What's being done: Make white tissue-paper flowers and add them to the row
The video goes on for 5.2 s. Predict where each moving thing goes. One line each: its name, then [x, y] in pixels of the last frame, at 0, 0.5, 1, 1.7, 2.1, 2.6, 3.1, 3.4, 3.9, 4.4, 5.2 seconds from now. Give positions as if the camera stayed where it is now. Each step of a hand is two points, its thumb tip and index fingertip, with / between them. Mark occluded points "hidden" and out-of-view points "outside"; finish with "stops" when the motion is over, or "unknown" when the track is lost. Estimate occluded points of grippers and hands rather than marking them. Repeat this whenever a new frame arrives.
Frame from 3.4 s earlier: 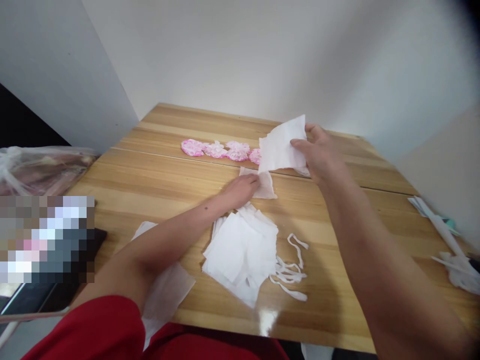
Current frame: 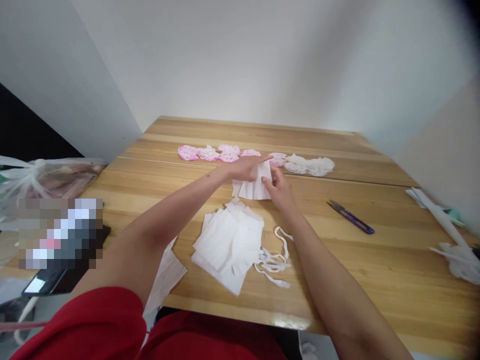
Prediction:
white tissue sheet: [257, 183] [257, 175] [249, 179] [249, 179] [249, 179] [248, 178] [245, 180] [245, 180] [245, 180] [245, 180] hidden
white tissue sheet: hidden hidden hidden hidden hidden hidden [247, 213] [243, 213] [255, 197] [260, 192] [257, 182]
left hand: [252, 178]/[272, 156] [249, 161]/[250, 161] [238, 168]/[240, 162] [242, 174]/[241, 162] [240, 176]/[241, 166] [250, 188]/[248, 176] [249, 190]/[245, 174] [249, 190]/[245, 174] [255, 177]/[264, 175] [260, 192]/[258, 191] [250, 171]/[246, 172]
right hand: [262, 178]/[262, 167] [271, 173]/[276, 166] [263, 181]/[267, 171] [267, 181]/[270, 174] [266, 181]/[269, 173] [254, 189]/[254, 178] [261, 190]/[263, 179] [242, 212]/[241, 205] [261, 192]/[256, 184] [261, 193]/[259, 183] [275, 186]/[279, 176]

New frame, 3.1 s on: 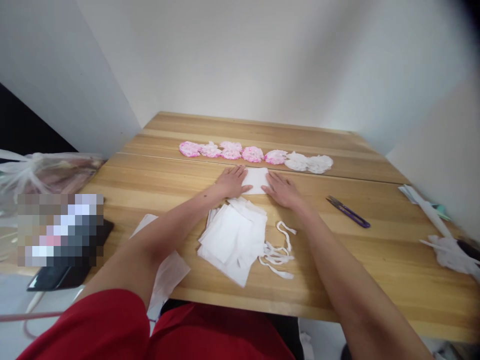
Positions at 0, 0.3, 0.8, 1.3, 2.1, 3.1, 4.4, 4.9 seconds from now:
white tissue sheet: [249, 209] [246, 209] [258, 194] [263, 188] [261, 178] [254, 179] stops
left hand: [251, 187]/[247, 171] [251, 186]/[247, 171] [260, 173]/[268, 172] [264, 188]/[262, 188] [254, 167]/[250, 168] [241, 175]/[239, 158] [245, 180]/[246, 169] [252, 188]/[255, 179]
right hand: [263, 186]/[264, 176] [246, 207]/[245, 201] [264, 188]/[259, 181] [265, 188]/[262, 179] [279, 182]/[282, 172] [268, 176]/[270, 168] [273, 182]/[266, 177] [272, 181]/[265, 177]

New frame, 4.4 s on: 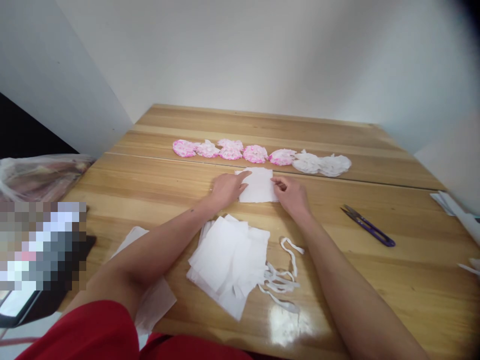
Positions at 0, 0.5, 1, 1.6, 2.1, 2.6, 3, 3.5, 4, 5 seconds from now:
white tissue sheet: hidden hidden hidden hidden hidden hidden [223, 251] [223, 251] [234, 235] [256, 205]
left hand: [245, 185]/[247, 172] [254, 194]/[257, 183] [256, 193]/[258, 182] [254, 195]/[249, 176] [253, 195]/[249, 176] [254, 195]/[252, 178] [253, 196]/[251, 178] [252, 195]/[252, 179] [250, 179]/[257, 170] [254, 181]/[261, 186]
right hand: [278, 187]/[269, 180] [277, 186]/[269, 180] [261, 187]/[260, 171] [267, 185]/[272, 172] [259, 191]/[261, 177] [259, 189]/[264, 167] [258, 189]/[254, 193] [240, 230]/[237, 232] [255, 219]/[257, 216] [277, 190]/[279, 193]

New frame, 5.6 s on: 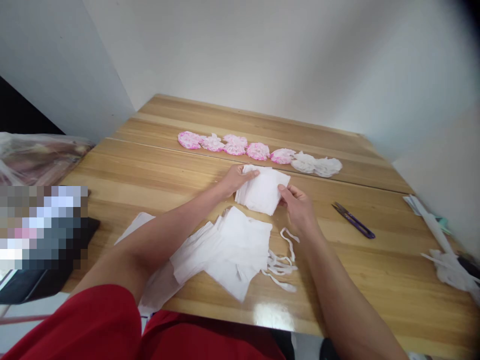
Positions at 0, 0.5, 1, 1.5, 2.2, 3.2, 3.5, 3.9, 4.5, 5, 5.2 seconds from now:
white tissue sheet: [264, 191] [268, 183] [272, 163] [261, 176] [259, 178] [261, 175] [260, 178] stops
left hand: [264, 172]/[260, 174] [257, 170]/[251, 173] [254, 151]/[246, 159] [246, 172]/[247, 154] [247, 169]/[247, 153] [247, 170]/[247, 154] [245, 173]/[247, 156] [246, 175]/[248, 160] [241, 166]/[243, 153] [245, 171]/[247, 148] [248, 173]/[253, 148]
right hand: [279, 185]/[277, 192] [286, 178]/[285, 183] [292, 159]/[292, 165] [274, 168]/[273, 173] [273, 171]/[271, 167] [274, 173]/[274, 171] [271, 176]/[270, 176] [271, 176]/[269, 176] [271, 176]/[269, 176] [264, 174]/[261, 173] [259, 175]/[255, 179]

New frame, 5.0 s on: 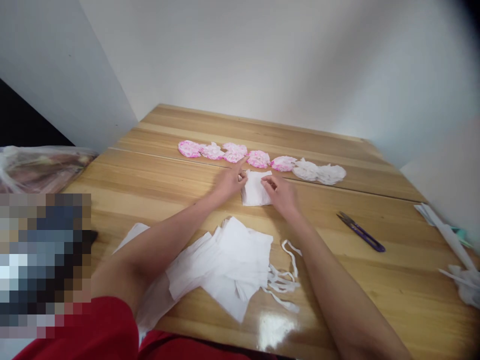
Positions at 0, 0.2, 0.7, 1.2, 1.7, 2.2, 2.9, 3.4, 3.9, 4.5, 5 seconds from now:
white tissue sheet: [257, 188] [258, 188] [259, 187] [263, 186] [270, 181] [257, 178] [255, 174] [251, 183] [253, 208] [257, 187] [257, 187]
left hand: [245, 179]/[247, 156] [248, 182]/[252, 156] [248, 181]/[252, 154] [244, 180]/[252, 171] [256, 178]/[261, 170] [247, 181]/[254, 175] [246, 175]/[249, 175] [247, 167]/[246, 171] [271, 177]/[293, 167] [308, 219]/[335, 234] [279, 221]/[291, 226]
right hand: [264, 183]/[261, 181] [259, 184]/[255, 187] [264, 182]/[265, 189] [280, 176]/[280, 179] [286, 175]/[283, 177] [276, 177]/[272, 172] [264, 203]/[258, 207] [262, 199]/[254, 197] [257, 212]/[256, 209] [256, 259]/[243, 243] [292, 254]/[294, 255]

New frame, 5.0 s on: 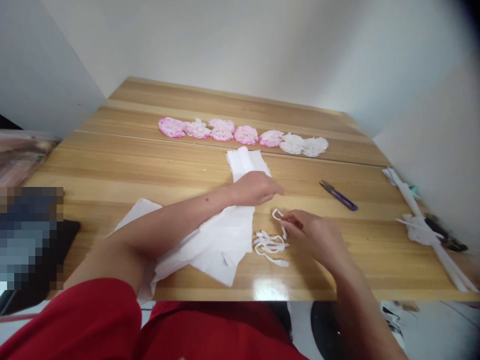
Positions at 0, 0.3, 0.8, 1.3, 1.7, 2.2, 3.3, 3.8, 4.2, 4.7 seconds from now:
twisted white paper string: [282, 223] [279, 208] [284, 178] [283, 180] [282, 181] [284, 180] [279, 176] [275, 188] [280, 182] [286, 179]
left hand: [270, 192]/[281, 196] [288, 199]/[297, 195] [286, 181]/[279, 195] [283, 179]/[278, 191] [274, 177]/[272, 186] [284, 187]/[282, 201] [277, 181]/[273, 194] [279, 185]/[273, 197] [281, 182]/[276, 190] [284, 185]/[278, 199]
right hand: [282, 220]/[284, 222] [284, 210]/[282, 211] [293, 177]/[287, 176] [287, 180]/[282, 169] [291, 179]/[293, 194] [290, 179]/[284, 174] [285, 182]/[282, 181] [279, 188]/[274, 189] [284, 184]/[283, 195] [292, 182]/[282, 173]

